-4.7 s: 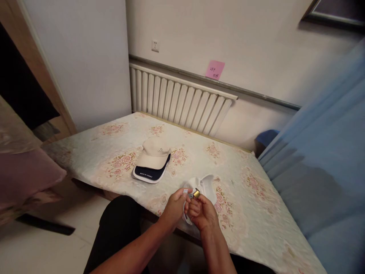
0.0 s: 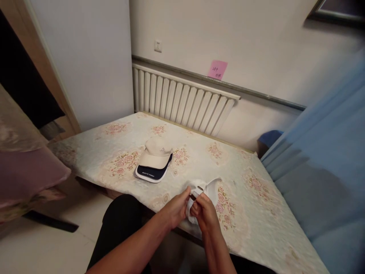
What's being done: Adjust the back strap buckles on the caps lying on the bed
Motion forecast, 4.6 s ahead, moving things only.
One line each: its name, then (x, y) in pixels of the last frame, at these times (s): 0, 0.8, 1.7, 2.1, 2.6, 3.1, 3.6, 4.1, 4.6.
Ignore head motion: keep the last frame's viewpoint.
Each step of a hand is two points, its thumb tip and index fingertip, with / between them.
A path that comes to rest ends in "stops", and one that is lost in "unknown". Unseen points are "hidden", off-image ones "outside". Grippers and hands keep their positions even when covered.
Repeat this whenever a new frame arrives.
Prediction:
left hand: (193, 188)/(199, 198) (197, 196)/(200, 200) (195, 200)/(199, 208) (199, 210)/(200, 208) (199, 207)/(197, 209) (198, 207)/(197, 207) (198, 195)/(197, 194) (194, 192)/(200, 185) (197, 200)/(195, 195)
right hand: (195, 193)/(196, 200) (198, 198)/(198, 203) (209, 196)/(204, 200) (208, 194)/(204, 199) (209, 195)/(206, 201) (207, 196)/(206, 201) (207, 190)/(206, 188) (205, 188)/(208, 192) (203, 194)/(207, 193)

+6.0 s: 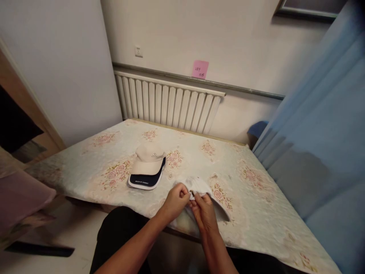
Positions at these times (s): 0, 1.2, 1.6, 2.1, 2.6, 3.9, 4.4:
white baseball cap: (199, 193) (198, 196) (196, 195) (194, 194) (195, 195) (208, 179) (215, 177)
left hand: (190, 194)/(187, 196) (186, 192)/(180, 197) (181, 193)/(188, 197) (179, 187)/(179, 183) (177, 188)/(182, 183) (194, 178)/(199, 177) (199, 178)/(201, 175)
right hand: (195, 192)/(196, 191) (193, 194)/(193, 197) (197, 194)/(198, 187) (200, 193)/(201, 190) (201, 189)/(203, 185) (223, 191)/(220, 183) (234, 189)/(229, 181)

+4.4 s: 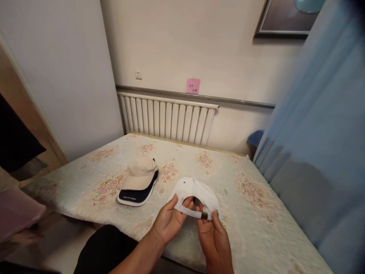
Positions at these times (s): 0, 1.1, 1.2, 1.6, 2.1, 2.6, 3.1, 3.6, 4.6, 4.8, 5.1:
white baseball cap: (196, 193) (195, 194) (194, 195) (188, 194) (185, 195) (185, 194) (181, 192) (176, 193) (188, 203) (189, 206) (190, 206)
left hand: (179, 195)/(183, 192) (179, 196)/(187, 193) (177, 197)/(184, 192) (171, 196)/(178, 191) (174, 200)/(182, 195) (171, 198)/(178, 195) (166, 195)/(176, 190) (167, 197)/(175, 192) (169, 204)/(174, 197) (170, 203)/(174, 195) (166, 202)/(169, 195)
right hand: (214, 207)/(212, 198) (213, 208)/(211, 198) (211, 207)/(209, 198) (206, 206)/(205, 195) (202, 205)/(201, 194) (206, 206)/(203, 197) (200, 202)/(196, 193) (191, 201)/(186, 191) (202, 202)/(201, 192) (200, 203)/(202, 193) (208, 204)/(205, 195)

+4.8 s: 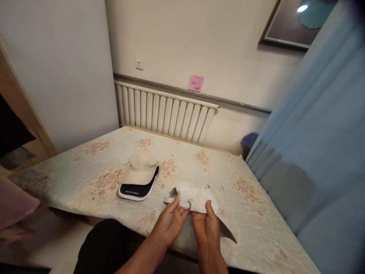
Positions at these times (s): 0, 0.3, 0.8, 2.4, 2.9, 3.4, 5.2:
white baseball cap: (198, 200) (199, 200) (198, 196) (205, 196) (203, 196) hidden (193, 216)
left hand: (180, 197)/(182, 190) (176, 197)/(177, 190) (187, 208)/(191, 198) unknown
right hand: (210, 197)/(210, 189) (216, 199)/(212, 191) (212, 196)/(206, 187) (220, 200)/(225, 192) (218, 200)/(222, 191) unknown

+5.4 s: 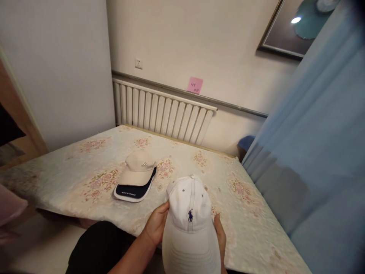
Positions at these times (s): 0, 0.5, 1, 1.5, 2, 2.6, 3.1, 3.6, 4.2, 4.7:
white baseball cap: (190, 221) (190, 225) (193, 225) (208, 209) (203, 207) (201, 205) (185, 205) (182, 205) (179, 203) (179, 204)
left hand: (174, 200)/(188, 201) (179, 208)/(191, 209) (170, 210)/(184, 212) (169, 215)/(182, 211) (176, 219)/(174, 209) (172, 214)/(174, 206) (183, 213)/(187, 198) (176, 209)/(182, 197) (172, 206)/(177, 196) (173, 207)/(177, 200)
right hand: (215, 214)/(205, 202) (218, 215)/(203, 205) (217, 207)/(197, 203) (219, 206)/(218, 199) (216, 206)/(220, 198) (219, 204)/(218, 194) (204, 206)/(203, 195) (204, 206)/(205, 195) (194, 215)/(195, 205) (189, 218)/(190, 214)

